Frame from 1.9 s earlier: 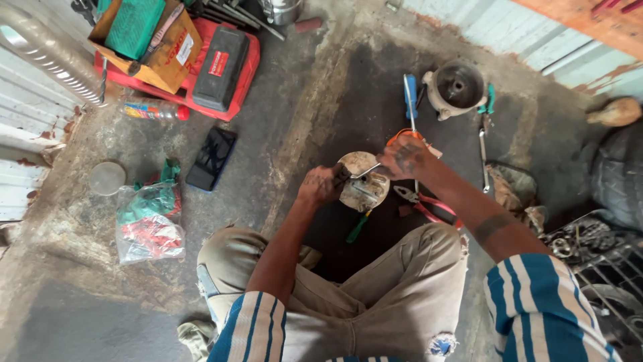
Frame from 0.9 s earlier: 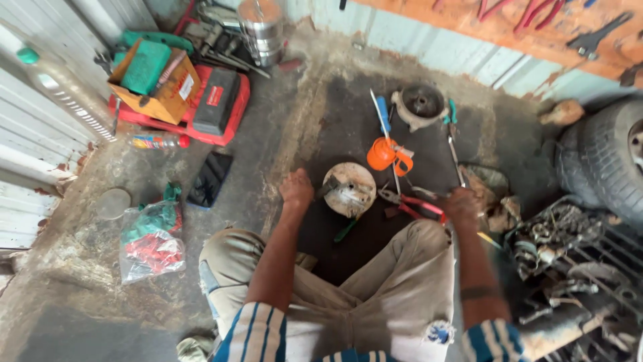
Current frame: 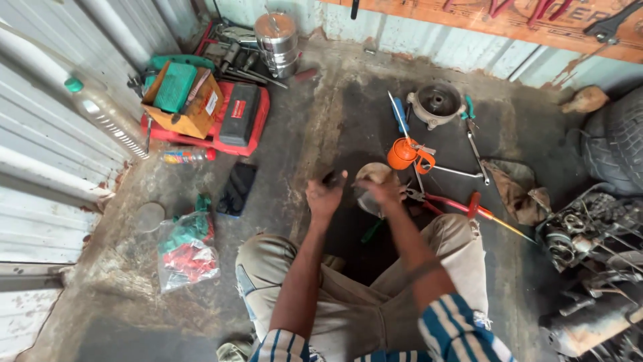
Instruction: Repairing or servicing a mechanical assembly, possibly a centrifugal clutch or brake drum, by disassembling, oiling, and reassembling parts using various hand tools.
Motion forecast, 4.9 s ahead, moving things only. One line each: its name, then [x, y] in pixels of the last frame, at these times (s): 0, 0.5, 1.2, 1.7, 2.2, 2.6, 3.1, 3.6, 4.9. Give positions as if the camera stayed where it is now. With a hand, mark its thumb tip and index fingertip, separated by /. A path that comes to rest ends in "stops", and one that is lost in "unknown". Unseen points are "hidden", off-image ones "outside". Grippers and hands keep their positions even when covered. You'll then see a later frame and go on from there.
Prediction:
round metal brake plate with shoes: [376, 187] [386, 178] [361, 171] [364, 169] [372, 171] [367, 169] [362, 170] [367, 172] [347, 175]
left hand: [343, 174]/[329, 174] [357, 169]/[375, 177] [312, 164]/[337, 158] [306, 167]/[329, 156] [312, 170]/[341, 159] [315, 167]/[345, 155] [308, 165]/[335, 150] [314, 165]/[339, 150] [327, 181]/[348, 169]
right hand: [356, 183]/[388, 170] [425, 179]/[395, 164] [409, 172]/[379, 189] [409, 171]/[380, 182] [418, 186]/[390, 171] [415, 179]/[389, 180] [406, 174]/[380, 181] [402, 180]/[384, 187] [383, 179]/[368, 189]

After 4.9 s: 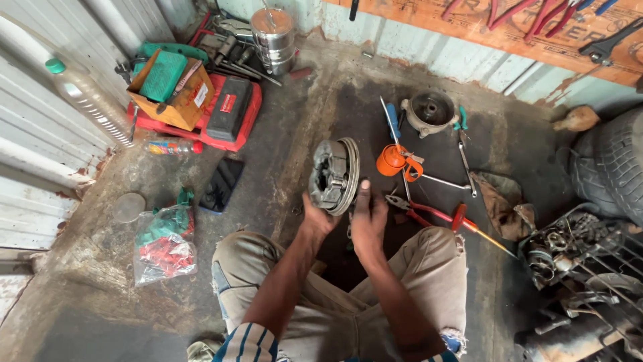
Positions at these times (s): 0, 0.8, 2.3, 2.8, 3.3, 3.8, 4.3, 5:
round metal brake plate with shoes: [335, 176] [360, 183] [329, 169] [316, 168] [320, 184] [323, 187] [322, 175] [309, 182]
orange oil can: [392, 160] [392, 160] [392, 160] [385, 158] [382, 158] [391, 174] [388, 188] [384, 192]
left hand: [314, 181]/[337, 170] [328, 174]/[348, 176] [310, 169]/[315, 153] [287, 151]/[306, 148] [308, 158]/[319, 164] [314, 161]/[305, 162] [298, 144]/[299, 152] [302, 135]/[301, 155]
right hand: [369, 183]/[353, 193] [400, 186]/[372, 169] [384, 181]/[361, 198] [395, 167]/[416, 164] [397, 164]/[407, 164] [415, 158]/[405, 167] [413, 161]/[419, 170] [399, 168]/[401, 176]

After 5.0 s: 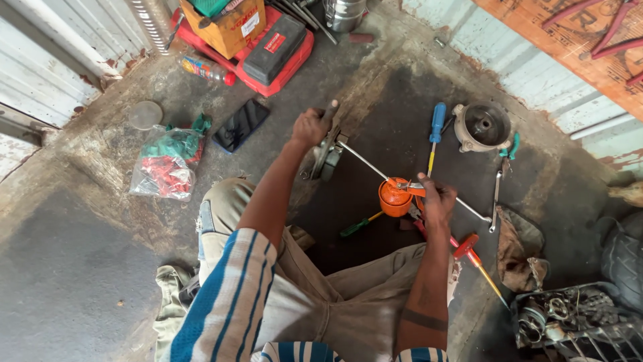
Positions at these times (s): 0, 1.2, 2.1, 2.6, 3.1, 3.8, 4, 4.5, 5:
round metal brake plate with shoes: [325, 156] [327, 170] [322, 135] [314, 132] [315, 134] [314, 139] [315, 145] [318, 128] [310, 120]
orange oil can: [396, 196] [403, 190] [403, 184] [396, 191] [393, 193] [391, 197] [390, 197] [382, 193] [363, 191]
left hand: [336, 105]/[328, 125] [338, 135]/[322, 132] [306, 105]/[317, 99] [306, 104]/[307, 95] [311, 106]/[310, 92] [311, 106]/[316, 103] [314, 106]/[320, 114] [290, 101]/[305, 99] [276, 99]/[288, 97]
right hand: [422, 177]/[421, 185] [438, 174]/[436, 181] [451, 177]/[453, 181] [430, 181]/[431, 178] [424, 183]/[429, 180] [421, 183]/[427, 176] [420, 182]/[426, 177] [423, 177]/[425, 177] [396, 175]/[398, 176]

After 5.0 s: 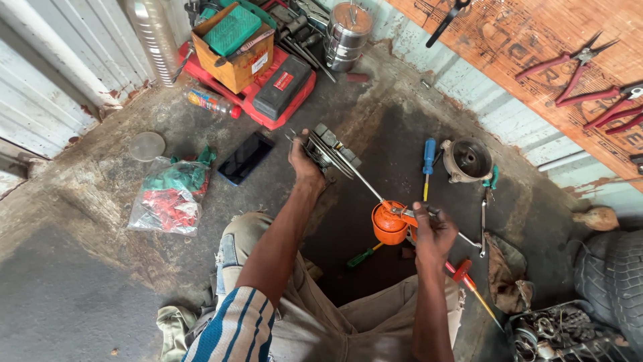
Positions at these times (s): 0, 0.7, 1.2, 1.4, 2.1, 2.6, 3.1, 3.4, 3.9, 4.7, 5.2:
round metal brake plate with shoes: [332, 153] [335, 152] [334, 154] [335, 155] [355, 173] [391, 202] [386, 198] [370, 164] [349, 159] stops
orange oil can: [390, 222] [394, 226] [397, 229] [399, 228] [395, 202] [412, 198] [430, 194] [423, 206] [404, 217] [403, 224] [403, 225]
left hand: [301, 133]/[310, 131] [307, 130]/[315, 133] [308, 130]/[326, 136] [310, 131]/[331, 136] [331, 139]/[351, 141] [367, 153]/[385, 171] [367, 158]/[359, 172] [343, 141]/[337, 149] [329, 127]/[320, 142] [333, 128]/[315, 138] [333, 129]/[315, 139]
right hand: [419, 206]/[419, 207] [424, 208]/[425, 211] [425, 210]/[429, 207] [427, 210]/[432, 205] [437, 202]/[427, 196] [426, 200]/[407, 186] [432, 196]/[440, 187] [452, 202]/[440, 207] [438, 209]/[437, 217] [430, 210]/[431, 210] [430, 211]/[431, 208]

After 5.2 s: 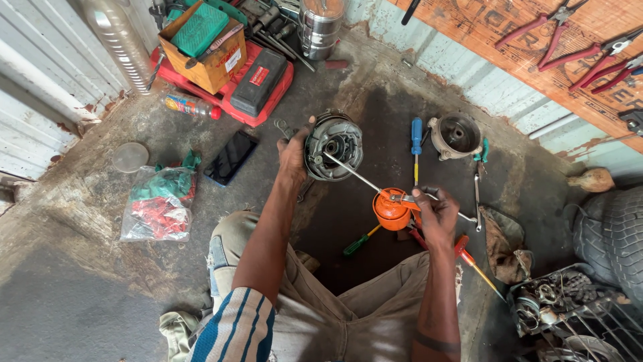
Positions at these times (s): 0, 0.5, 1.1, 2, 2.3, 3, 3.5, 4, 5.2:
round metal brake plate with shoes: [333, 148] [332, 147] [331, 148] [330, 147] [330, 146] [329, 147] [351, 147] [381, 171] [372, 181]
orange oil can: [392, 209] [394, 210] [405, 209] [407, 213] [407, 210] [407, 211] [382, 186] hidden [400, 166]
left hand: [310, 120]/[296, 133] [310, 120]/[294, 136] [308, 123]/[291, 138] [306, 121]/[293, 135] [305, 125]/[291, 136] [305, 120]/[292, 135] [314, 134]/[332, 127] [349, 144]/[369, 154] [349, 149]/[356, 162]
right hand: [416, 192]/[418, 189] [420, 194]/[422, 193] [435, 190]/[438, 187] [436, 192]/[437, 189] [435, 190]/[437, 188] [434, 191]/[436, 190] [410, 180]/[405, 167] [396, 188]/[395, 174] [382, 200]/[390, 178]

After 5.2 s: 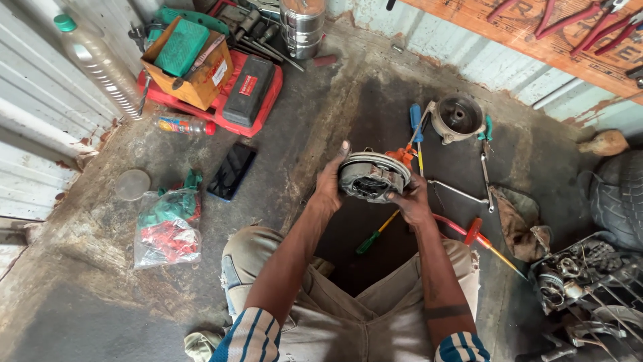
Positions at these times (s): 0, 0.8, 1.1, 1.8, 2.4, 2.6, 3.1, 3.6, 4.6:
round metal brake plate with shoes: [373, 176] [375, 177] [375, 177] [299, 132] [305, 133] [306, 132] [306, 132] [305, 133] [318, 143]
orange oil can: [400, 158] [399, 156] [402, 159] [385, 201] [382, 206] [383, 205] [383, 205] [384, 207] [484, 197]
left hand: [345, 147]/[355, 158] [345, 148]/[356, 158] [346, 149]/[352, 158] [255, 133]/[273, 136] [258, 133]/[275, 137] [258, 134]/[273, 132] [256, 138]/[269, 127] [256, 138]/[270, 128] [270, 143]/[280, 131]
right hand: [385, 194]/[392, 171] [385, 196]/[391, 170] [387, 194]/[395, 165] [416, 177]/[416, 194] [404, 180]/[410, 198] [405, 181]/[409, 197] [404, 181]/[411, 199] [404, 181]/[411, 200] [518, 192]/[506, 191]

